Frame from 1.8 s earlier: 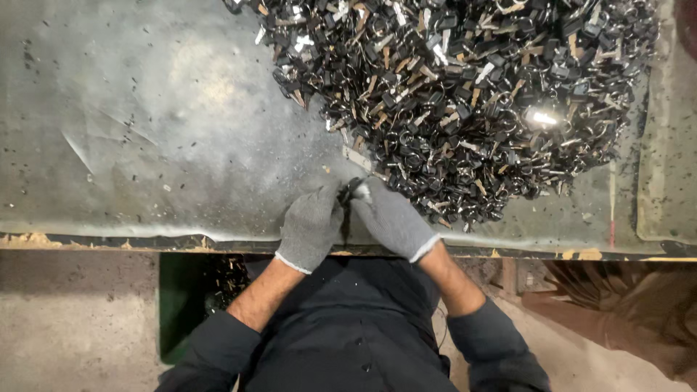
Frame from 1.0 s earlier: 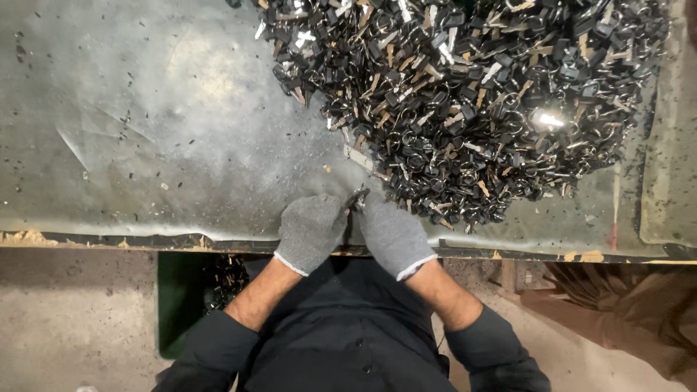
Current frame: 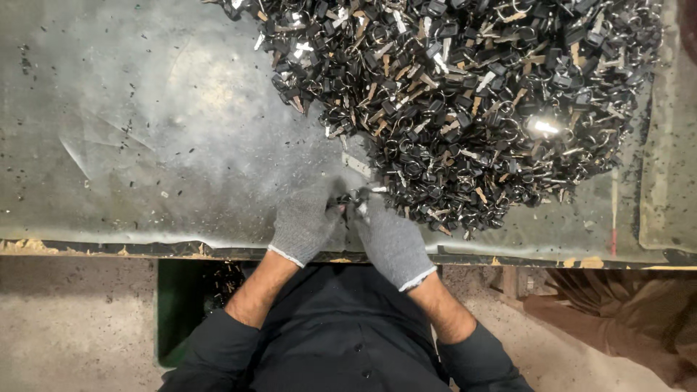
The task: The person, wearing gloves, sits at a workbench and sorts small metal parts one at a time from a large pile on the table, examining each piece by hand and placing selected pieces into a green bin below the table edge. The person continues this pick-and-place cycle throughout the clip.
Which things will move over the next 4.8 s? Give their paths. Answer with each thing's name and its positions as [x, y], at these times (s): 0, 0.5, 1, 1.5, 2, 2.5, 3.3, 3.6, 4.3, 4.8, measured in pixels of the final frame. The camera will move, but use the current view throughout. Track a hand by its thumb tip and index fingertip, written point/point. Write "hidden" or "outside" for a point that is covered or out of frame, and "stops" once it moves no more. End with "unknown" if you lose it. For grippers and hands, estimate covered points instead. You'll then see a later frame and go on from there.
small metal trimming blade: [363, 208] [356, 202] [359, 200] [353, 208] [358, 207] [352, 227] hidden hidden [356, 216] [357, 205]
black-headed keys on a ring: hidden hidden hidden hidden hidden hidden [343, 185] [343, 183] [348, 189] [359, 192]
left hand: [340, 205]/[336, 179] [336, 208]/[340, 195] [334, 207]/[338, 185] [335, 214]/[337, 204] [340, 216]/[339, 205] [334, 203]/[331, 185] [338, 208]/[338, 194] [336, 203]/[336, 195] [345, 206]/[341, 196] [339, 213]/[341, 205]
right hand: [359, 223]/[376, 205] [365, 209]/[375, 203] [363, 212]/[375, 211] [359, 215]/[368, 207] [351, 223]/[365, 212] [353, 236]/[363, 197] [363, 217]/[371, 208] [361, 215]/[367, 198] [365, 227]/[374, 222] [364, 208]/[375, 205]

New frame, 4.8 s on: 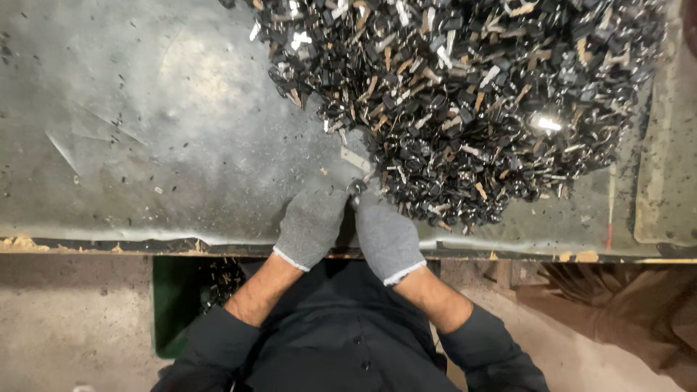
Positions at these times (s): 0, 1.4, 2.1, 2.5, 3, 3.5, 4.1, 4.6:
small metal trimming blade: [356, 200] [346, 202] [344, 208] [352, 205] [348, 213] [354, 203] [355, 201] [348, 209]
black-headed keys on a ring: hidden [344, 184] [357, 196] [356, 193] [349, 202] [346, 200] stops
left hand: [338, 208]/[340, 200] [332, 204]/[342, 192] [330, 215]/[348, 195] [336, 214]/[338, 202] [332, 216]/[339, 200] [333, 213]/[340, 199] [327, 215]/[335, 181] [332, 219]/[331, 209]
right hand: [363, 203]/[374, 200] [346, 216]/[352, 202] [353, 220]/[358, 212] [369, 211]/[375, 201] [361, 223]/[366, 218] [352, 227]/[363, 218] [362, 215]/[370, 211] [355, 221]/[367, 197]

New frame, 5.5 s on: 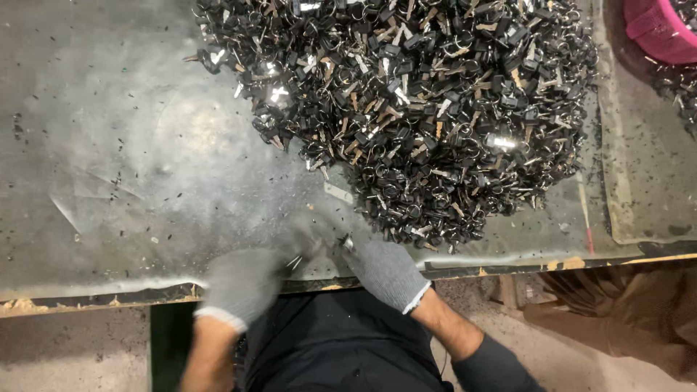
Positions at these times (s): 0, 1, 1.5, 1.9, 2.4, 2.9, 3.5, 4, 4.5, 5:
small metal trimming blade: [348, 243] [346, 238] [350, 230] [342, 227] [343, 229] [339, 229] [334, 234] [331, 235] [338, 242] [343, 234]
black-headed keys on a ring: hidden [339, 223] [326, 216] [328, 217] [333, 226] [336, 221] [335, 212] [338, 213] [342, 222] [343, 223]
left hand: [279, 267]/[287, 250] [324, 238]/[327, 218] [325, 238]/[321, 223] [326, 237]/[326, 228] [325, 237]/[324, 226] [324, 232]/[324, 223] [319, 239]/[329, 215] [319, 241]/[330, 221] [325, 245]/[315, 248] [329, 245]/[322, 247]
right hand: [349, 255]/[363, 224] [348, 255]/[353, 246] [349, 244]/[359, 229] [343, 241]/[351, 229] [341, 247]/[352, 231] [351, 240]/[357, 233] [346, 244]/[344, 231] [347, 243]/[351, 234] [357, 252]/[357, 245] [358, 241]/[362, 222]

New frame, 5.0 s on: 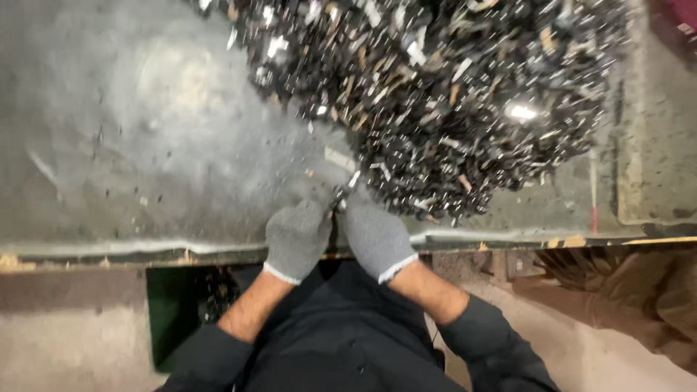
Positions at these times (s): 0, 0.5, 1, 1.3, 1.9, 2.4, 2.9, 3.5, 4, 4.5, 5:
small metal trimming blade: [343, 204] [320, 235] [336, 200] [339, 202] [337, 200] [340, 198] [337, 203] [333, 208] [347, 212] [345, 217] [344, 201]
black-headed keys on a ring: hidden [333, 203] [337, 188] [336, 188] [339, 186] [339, 187] [339, 181] [335, 196] [275, 232] hidden hidden
left hand: [328, 214]/[320, 216] [333, 195]/[346, 186] [322, 205]/[319, 197] [322, 205]/[317, 198] [321, 206]/[321, 198] [323, 203]/[325, 189] [318, 209]/[329, 189] [318, 212]/[319, 204] [284, 223]/[269, 222] [341, 178]/[348, 167] [324, 207]/[322, 198]
right hand: [358, 211]/[363, 192] [322, 245]/[331, 237] [331, 216]/[345, 206] [337, 217]/[349, 200] [346, 208]/[353, 202] [346, 205]/[354, 195] [348, 211]/[353, 203] [347, 214]/[354, 198] [346, 222]/[358, 211] [347, 230]/[353, 213] [340, 215]/[351, 204]

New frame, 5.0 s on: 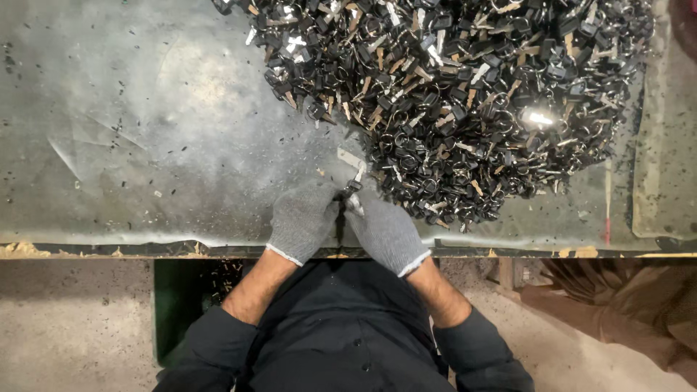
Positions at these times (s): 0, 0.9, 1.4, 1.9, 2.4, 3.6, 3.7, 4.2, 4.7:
small metal trimming blade: [354, 201] [356, 208] [350, 202] [352, 202] [359, 195] [369, 203] [372, 207] [357, 198] [352, 205]
black-headed keys on a ring: [353, 186] [348, 197] [347, 196] [339, 188] [344, 188] hidden hidden hidden hidden
left hand: [334, 207]/[333, 197] [332, 205]/[334, 199] [333, 209]/[335, 202] [334, 209]/[333, 203] [329, 204]/[330, 195] [340, 199]/[336, 176] [335, 205]/[331, 189] [331, 204]/[339, 186] [327, 211]/[336, 191]
right hand: [350, 216]/[361, 205] [353, 222]/[361, 214] [363, 216]/[370, 192] [357, 219]/[364, 213] [351, 208]/[362, 182] [371, 214]/[382, 214] [365, 218]/[379, 210] [362, 205]/[372, 202] [352, 217]/[362, 178]

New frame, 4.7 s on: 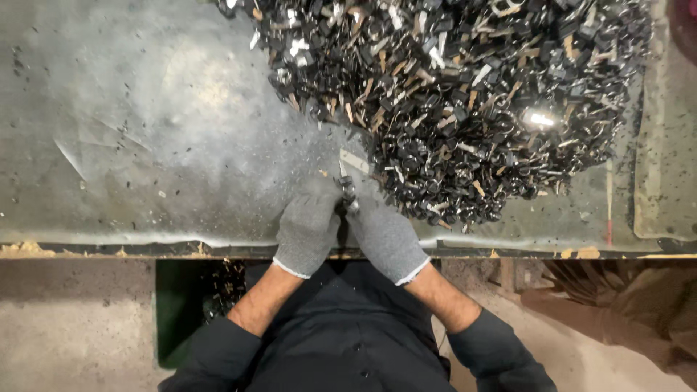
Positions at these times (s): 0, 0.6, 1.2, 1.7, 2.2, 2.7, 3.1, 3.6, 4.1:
small metal trimming blade: [354, 206] [364, 197] [354, 209] [364, 223] [360, 219] [355, 215] [357, 207] stops
black-headed keys on a ring: hidden hidden hidden hidden [380, 200] [372, 207] [353, 188] [366, 191] [360, 189]
left hand: [329, 211]/[338, 191] [336, 213]/[334, 197] [336, 218]/[332, 220] [310, 223]/[313, 221] [363, 211]/[368, 187] [357, 208]/[361, 194] [341, 212]/[343, 202] [344, 208]/[348, 198] [342, 212]/[340, 196]
right hand: [354, 218]/[364, 179] [354, 211]/[366, 199] [348, 231]/[355, 221] [363, 234]/[376, 216] [372, 250]/[374, 228] [359, 239]/[361, 218] [357, 228]/[366, 203] [368, 214]/[371, 197] [356, 218]/[369, 205]

